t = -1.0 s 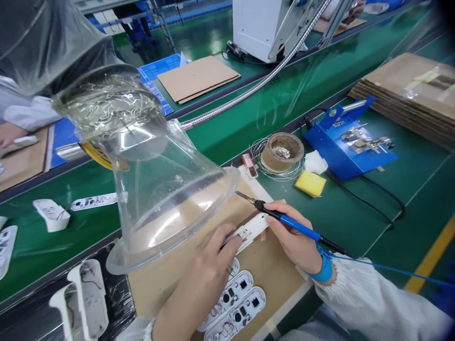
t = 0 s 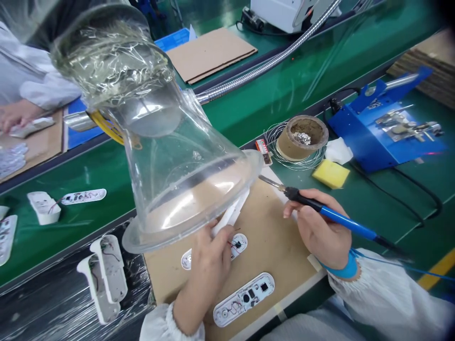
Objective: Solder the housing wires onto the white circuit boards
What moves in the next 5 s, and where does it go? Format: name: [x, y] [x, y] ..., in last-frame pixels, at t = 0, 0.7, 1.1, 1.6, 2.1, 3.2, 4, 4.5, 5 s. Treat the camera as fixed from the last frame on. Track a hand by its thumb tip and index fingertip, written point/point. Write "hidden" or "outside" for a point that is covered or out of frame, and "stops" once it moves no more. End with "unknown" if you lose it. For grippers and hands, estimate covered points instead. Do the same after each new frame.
blue soldering iron: [328, 213] [298, 219] [296, 219] [295, 220] [295, 221] [304, 220] [305, 219] [308, 222] [306, 227]
white plastic housing with wires: [232, 212] [219, 210] [217, 209] [217, 209] [218, 209] [218, 205] [223, 202] [224, 205] [225, 205]
white oval circuit board: [228, 266] [228, 266] [228, 266] [228, 266] [228, 266] [228, 266] [217, 231] stops
white oval circuit board: [214, 252] hidden hidden hidden hidden [224, 253] stops
left hand: [220, 236]/[233, 233] [213, 240]/[221, 235] [215, 236]/[223, 231] [216, 236]/[224, 234] [217, 236]/[225, 231] [216, 235]/[221, 227] [216, 236]/[224, 232] [221, 234]/[226, 238] [224, 234]/[226, 237]
right hand: [303, 206]/[302, 195] [267, 223]/[261, 217] [266, 223]/[259, 220] [265, 224]/[258, 220] [265, 225]/[258, 219] [270, 221]/[265, 214] [272, 221]/[267, 215] [274, 225]/[269, 219] [273, 229]/[267, 224]

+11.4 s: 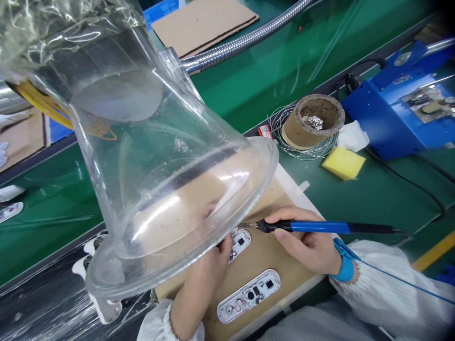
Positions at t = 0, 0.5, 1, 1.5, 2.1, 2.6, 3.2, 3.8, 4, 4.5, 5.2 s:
blue soldering iron: [314, 226] [319, 226] [315, 225] [324, 219] [333, 216] [326, 219] [320, 222] [310, 221] [310, 221] [313, 221] [321, 222]
white plastic housing with wires: [225, 203] [226, 202] [228, 202] [224, 203] [216, 207] hidden hidden hidden hidden hidden hidden
white plastic housing with wires: [106, 269] [106, 269] [106, 269] [106, 269] [106, 269] [106, 269] [129, 265] [257, 229] [261, 231] [262, 231] [267, 234]
white oval circuit board: [220, 235] [221, 234] [222, 234] [221, 235] [220, 242] [4, 185] stops
left hand: [226, 231]/[228, 231] [226, 231]/[229, 230] [225, 227]/[227, 234] [223, 227]/[226, 234] [223, 234]/[228, 233] [66, 225]/[59, 212] [99, 246]/[112, 244] [240, 232]/[244, 228] [247, 231]/[250, 235] [246, 230]/[253, 233] [251, 253]/[260, 256]
right hand: [274, 228]/[268, 225] [277, 227]/[271, 223] [275, 228]/[270, 225] [282, 221]/[278, 216] [292, 215]/[288, 210] unknown

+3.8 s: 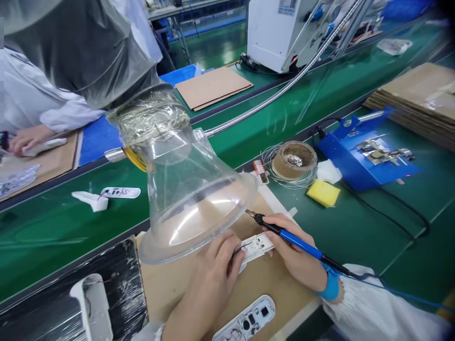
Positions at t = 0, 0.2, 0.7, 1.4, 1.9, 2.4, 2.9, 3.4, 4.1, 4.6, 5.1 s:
blue soldering iron: [295, 241] [295, 240] [297, 240] [303, 241] [312, 237] [327, 252] [322, 262] [321, 264] [321, 264] [317, 263] [324, 263]
white plastic housing with wires: [252, 248] [256, 250] [257, 250] [261, 253] [228, 239] [234, 238] stops
left hand: [238, 250]/[242, 247] [244, 250]/[247, 253] [244, 249]/[249, 251] [248, 271]/[255, 273] [223, 264]/[230, 262] [225, 266]/[236, 264] [226, 265]/[237, 261] [227, 265]/[237, 258] [226, 263]/[238, 257] [229, 263]/[238, 262] [228, 263]/[237, 262]
right hand: [269, 233]/[262, 222] [269, 234]/[263, 223] [270, 232]/[264, 223] [273, 233]/[269, 224] [284, 230]/[284, 214] [302, 251]/[292, 239] [289, 263]/[283, 253] [288, 266]/[279, 256] [289, 264]/[280, 254] [287, 262]/[277, 254] [291, 261]/[284, 252]

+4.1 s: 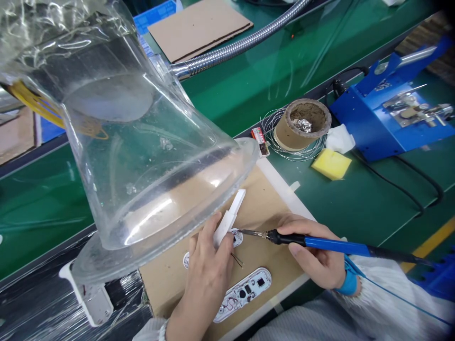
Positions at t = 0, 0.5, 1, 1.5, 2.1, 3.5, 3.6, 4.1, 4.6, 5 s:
blue soldering iron: [326, 243] [322, 244] [330, 243] [327, 239] [324, 236] [299, 229] stops
white plastic housing with wires: [229, 217] [229, 216] [229, 216] [206, 212] [196, 226] [212, 206] stops
white oval circuit board: [213, 248] [213, 248] [213, 248] [202, 244] [197, 249] stops
left hand: [219, 242]/[232, 236] [222, 241]/[231, 241] [221, 241]/[231, 241] [210, 237]/[215, 231] [200, 248]/[209, 243] [212, 233]/[215, 241] stops
right hand: [288, 243]/[279, 234] [285, 242]/[275, 235] [290, 240]/[283, 232] [288, 233]/[280, 228] [290, 230]/[279, 225] [265, 231]/[258, 225] stops

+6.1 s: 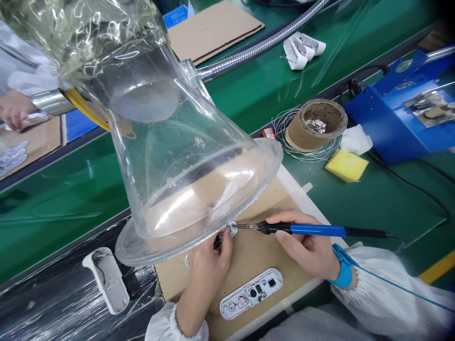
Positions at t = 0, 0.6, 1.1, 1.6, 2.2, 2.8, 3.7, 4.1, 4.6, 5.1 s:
blue soldering iron: [313, 229] [320, 231] [321, 230] [313, 228] [315, 228] [317, 228] [318, 234] stops

